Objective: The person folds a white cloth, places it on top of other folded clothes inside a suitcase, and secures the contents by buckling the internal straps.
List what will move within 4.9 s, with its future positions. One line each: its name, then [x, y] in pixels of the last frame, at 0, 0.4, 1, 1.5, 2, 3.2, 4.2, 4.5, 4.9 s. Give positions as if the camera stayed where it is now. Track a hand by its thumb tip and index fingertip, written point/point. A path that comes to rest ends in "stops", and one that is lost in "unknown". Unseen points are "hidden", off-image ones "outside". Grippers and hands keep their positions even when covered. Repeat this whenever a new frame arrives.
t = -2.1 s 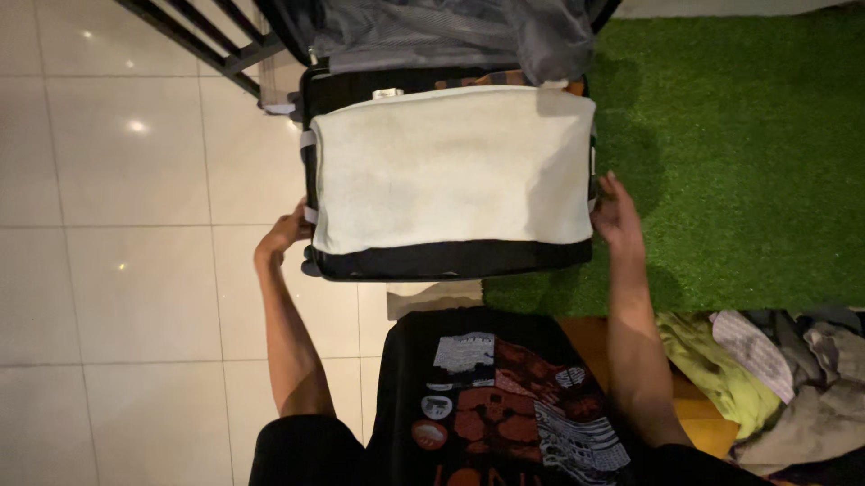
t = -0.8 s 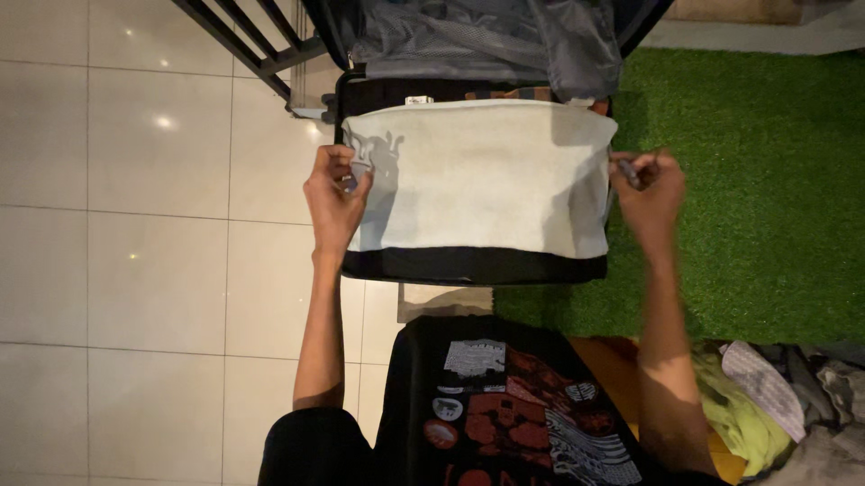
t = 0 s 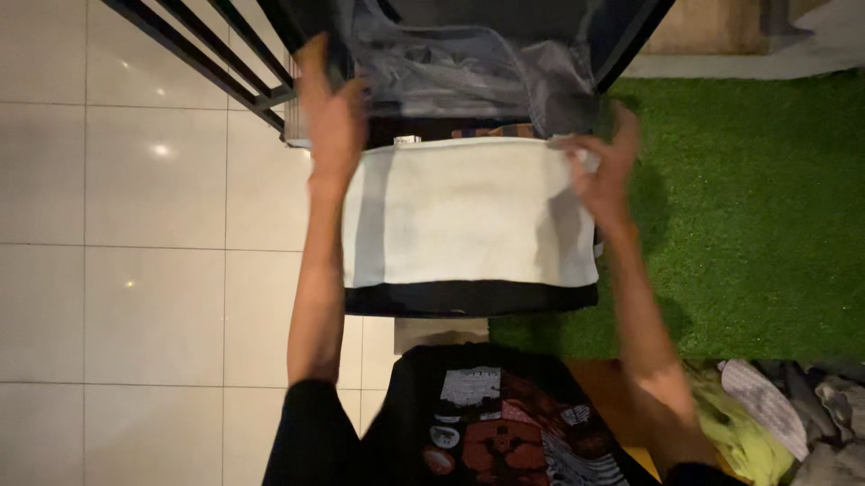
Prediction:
gray fabric divider flap: [466, 78] [477, 72] [459, 195] [461, 191] stops
gray elastic strap with buckle: hidden hidden hidden [329, 180] hidden hidden [323, 182] [264, 194] [294, 187]
gray elastic strap with buckle: hidden hidden hidden [600, 183] hidden hidden [599, 242] [645, 204] [657, 183]
left hand: [367, 101]/[349, 65] [382, 40]/[394, 16] [353, 278]/[368, 266] [370, 270]/[365, 263] [337, 134]/[324, 133] [348, 206]/[321, 200] [317, 202]/[326, 204] [273, 190]/[274, 185] [297, 185]/[288, 185]
right hand: [572, 154]/[573, 149] [562, 109]/[571, 83] [558, 281]/[554, 264] [558, 276]/[549, 268] [583, 128]/[597, 126] [588, 199]/[608, 180] [603, 218]/[590, 226] [647, 202]/[646, 192] [644, 179]/[648, 194]

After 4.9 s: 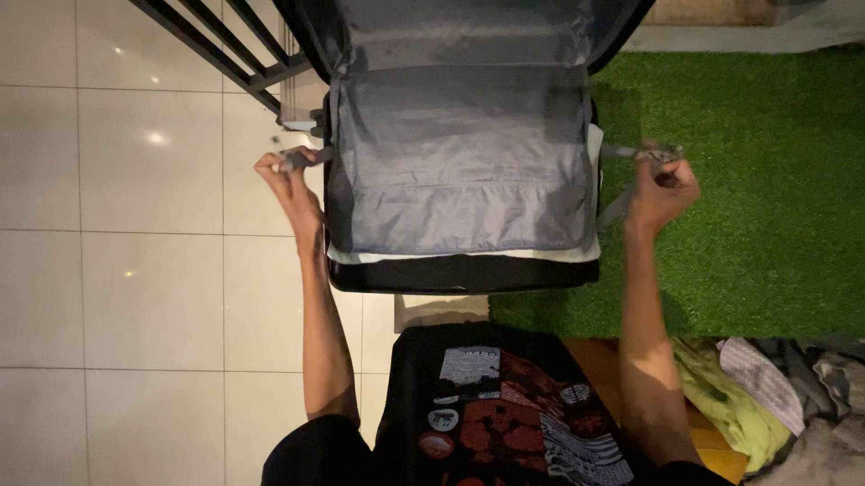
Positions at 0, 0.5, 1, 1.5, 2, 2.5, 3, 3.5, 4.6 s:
gray elastic strap with buckle: [291, 159] [291, 152] [331, 165] [379, 156] [404, 160] [394, 151] [375, 145] [457, 140] [473, 150]
gray elastic strap with buckle: [660, 155] [640, 160] [638, 160] [573, 171] [603, 159] [617, 142] [647, 146] [502, 134] [489, 150]
left hand: [293, 158]/[285, 157] [313, 157]/[303, 150] [345, 167]/[340, 153] [374, 162]/[378, 159] [397, 158]/[401, 164] [394, 156]/[396, 147] [373, 144]/[375, 138] [459, 137]/[458, 132] [477, 155]/[471, 141]
right hand: [647, 152]/[650, 167] [635, 157]/[652, 150] [608, 155]/[632, 149] [565, 185]/[572, 161] [577, 155]/[572, 146] [620, 142]/[611, 132] [663, 106]/[652, 122] [506, 128]/[511, 120] [494, 119]/[492, 127]

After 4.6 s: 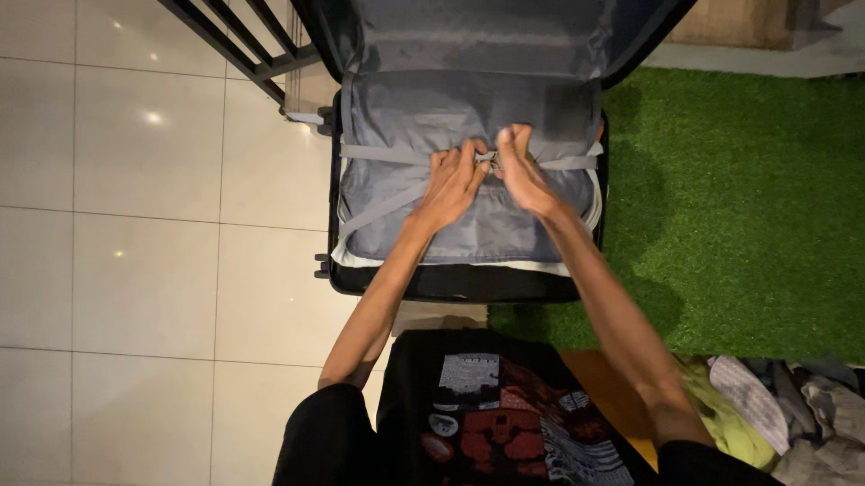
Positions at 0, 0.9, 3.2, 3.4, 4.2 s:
black hard-shell suitcase: [470, 138] [470, 138] [468, 108] [474, 104] [543, 180]
gray elastic strap with buckle: [481, 158] [476, 186] [461, 220] stops
gray elastic strap with buckle: [497, 159] [495, 187] [476, 243] stops
left hand: [488, 167]/[483, 152] [487, 214]/[474, 173] [451, 289]/[438, 284] [451, 288]/[435, 281] [293, 196]/[278, 189]
right hand: [507, 132]/[504, 138] [497, 195]/[514, 165] unknown

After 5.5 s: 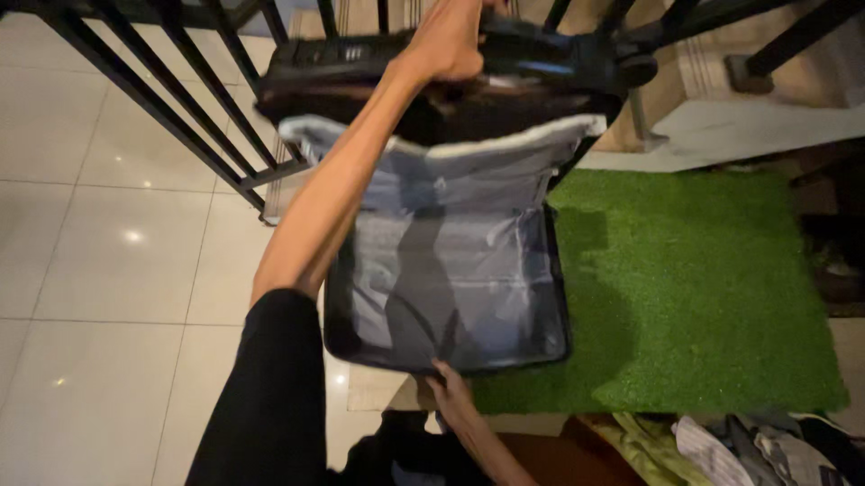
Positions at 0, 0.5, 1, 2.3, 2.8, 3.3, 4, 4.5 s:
right hand: [439, 361]/[432, 362] [417, 349]/[409, 349] [423, 342]/[412, 357] [480, 39]/outside [486, 29]/[514, 31] [554, 84]/[589, 37] [553, 295]/[563, 287] [558, 292]/[579, 284]

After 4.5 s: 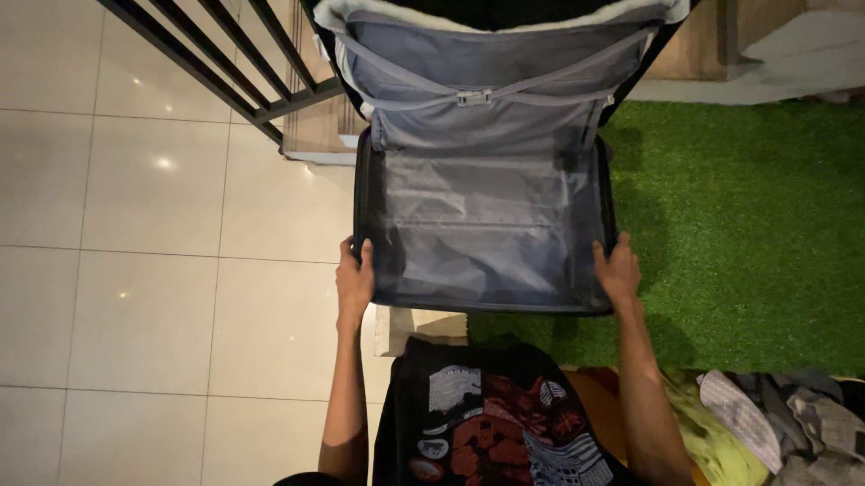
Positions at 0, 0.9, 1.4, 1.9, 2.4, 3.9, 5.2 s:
black hard-shell suitcase: [481, 151] [485, 159] [494, 180] [491, 184] [493, 192] [492, 239] [491, 236]
left hand: [366, 242]/[355, 240] [365, 278]/[362, 271] [365, 303]/[365, 297] [374, 303]/[366, 294] [370, 308]/[367, 300] [374, 328]/[353, 318] [365, 316]/[359, 313]

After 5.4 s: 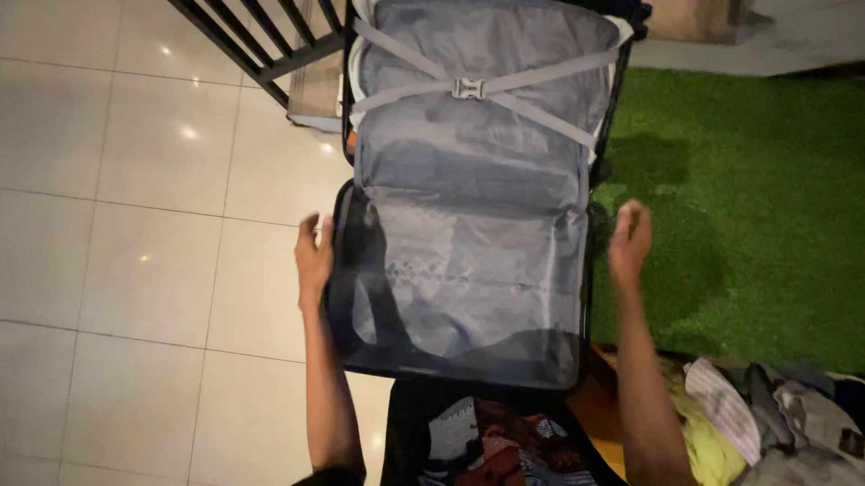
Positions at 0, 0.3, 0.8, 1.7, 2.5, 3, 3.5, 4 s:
black hard-shell suitcase: [473, 193] [470, 197] [469, 197] [465, 203] [424, 178] stops
left hand: [327, 221]/[315, 215] [347, 132]/[336, 121] [341, 142]/[340, 132] [325, 224]/[323, 224] [593, 333]/[571, 302] [674, 328]/[691, 305] [762, 401]/[776, 387] outside
right hand: [624, 209]/[627, 203] [586, 140]/[609, 135] [594, 137]/[609, 131] [560, 299]/[580, 290] [664, 338]/[660, 322] [689, 401]/[689, 391] outside outside

